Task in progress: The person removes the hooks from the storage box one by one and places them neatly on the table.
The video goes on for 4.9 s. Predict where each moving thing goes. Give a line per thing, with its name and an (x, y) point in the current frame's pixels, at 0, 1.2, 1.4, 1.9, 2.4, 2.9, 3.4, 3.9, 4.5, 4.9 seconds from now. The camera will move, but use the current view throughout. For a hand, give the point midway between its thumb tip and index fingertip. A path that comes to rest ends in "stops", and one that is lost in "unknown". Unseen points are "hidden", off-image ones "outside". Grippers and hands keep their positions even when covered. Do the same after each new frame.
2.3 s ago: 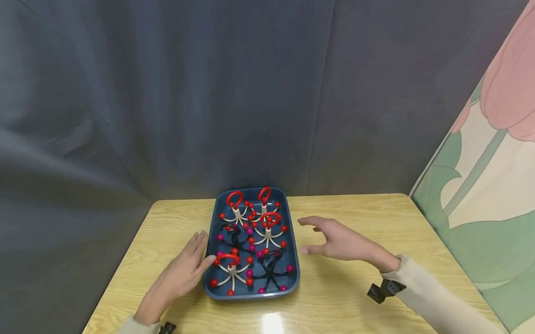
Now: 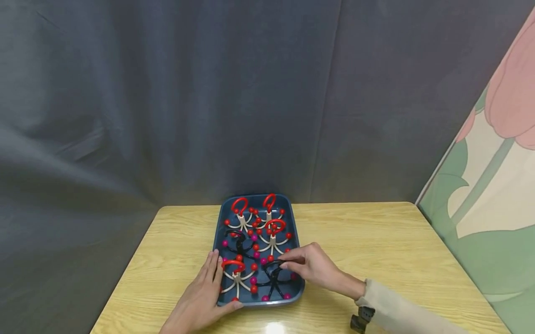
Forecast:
black hook with magenta balls: (274, 277) (282, 252) (289, 244) (309, 228) (318, 221) (320, 216) stops
right hand: (285, 265) (300, 236) (309, 227) (328, 214) (334, 206) (336, 199) (331, 197) stops

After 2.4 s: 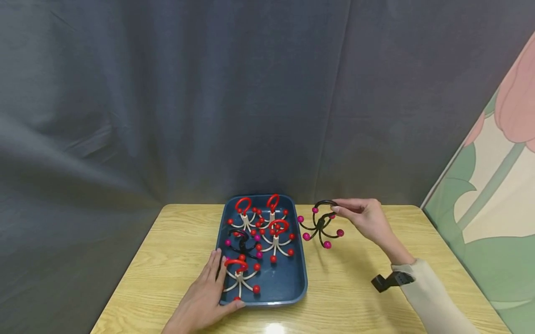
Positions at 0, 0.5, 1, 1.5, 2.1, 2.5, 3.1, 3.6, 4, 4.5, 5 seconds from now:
right hand: (339, 207) (340, 201) (335, 198) (333, 200) (334, 198) (335, 198) (336, 195) (317, 200) (291, 220) (261, 249) (249, 261)

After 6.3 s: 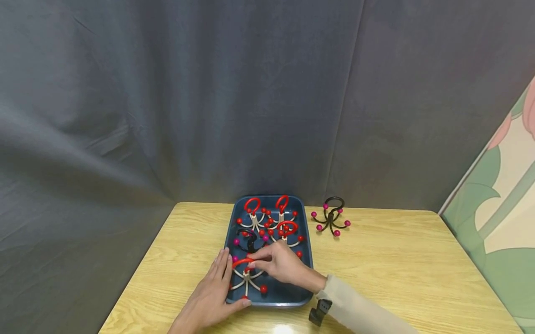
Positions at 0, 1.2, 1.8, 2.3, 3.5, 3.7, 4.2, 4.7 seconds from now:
white hook with red top and balls: (247, 275) (276, 258) (317, 240) (347, 228) (367, 215) (365, 216) (361, 218) (360, 219)
right hand: (253, 264) (288, 242) (333, 224) (366, 213) (384, 202) (382, 203) (377, 206) (375, 206)

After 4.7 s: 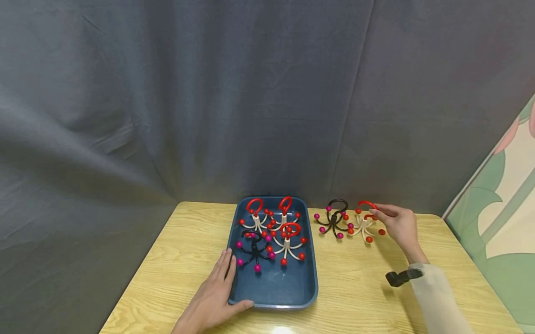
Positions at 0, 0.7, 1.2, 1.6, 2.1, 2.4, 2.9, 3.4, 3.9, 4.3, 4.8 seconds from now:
right hand: (379, 209) (383, 208) (379, 202) (348, 198) (313, 217) (303, 223) (300, 227) (300, 230) (299, 230) (299, 231) (299, 225)

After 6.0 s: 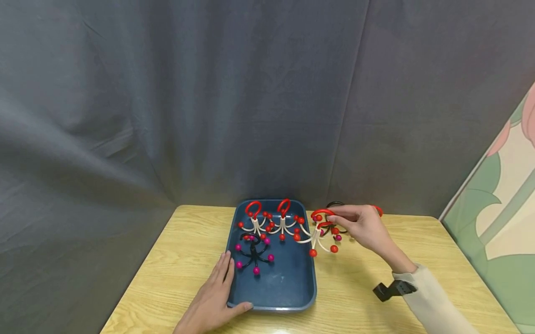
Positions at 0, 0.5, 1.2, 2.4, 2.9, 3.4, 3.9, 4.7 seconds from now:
white hook with red top and balls: (317, 232) (333, 233) (344, 237) (340, 243) stops
right hand: (334, 218) (351, 220) (361, 224) (355, 230) (355, 229) (354, 228) (349, 218) (288, 220)

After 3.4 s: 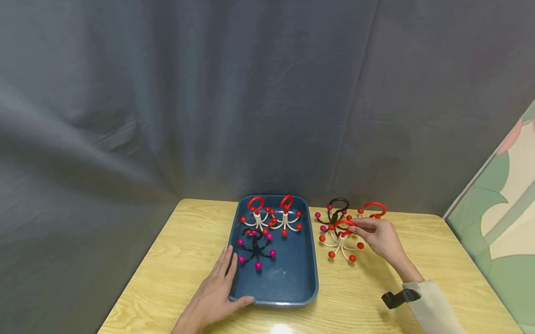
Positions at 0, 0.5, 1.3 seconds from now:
right hand: (357, 226) (352, 215) (291, 217)

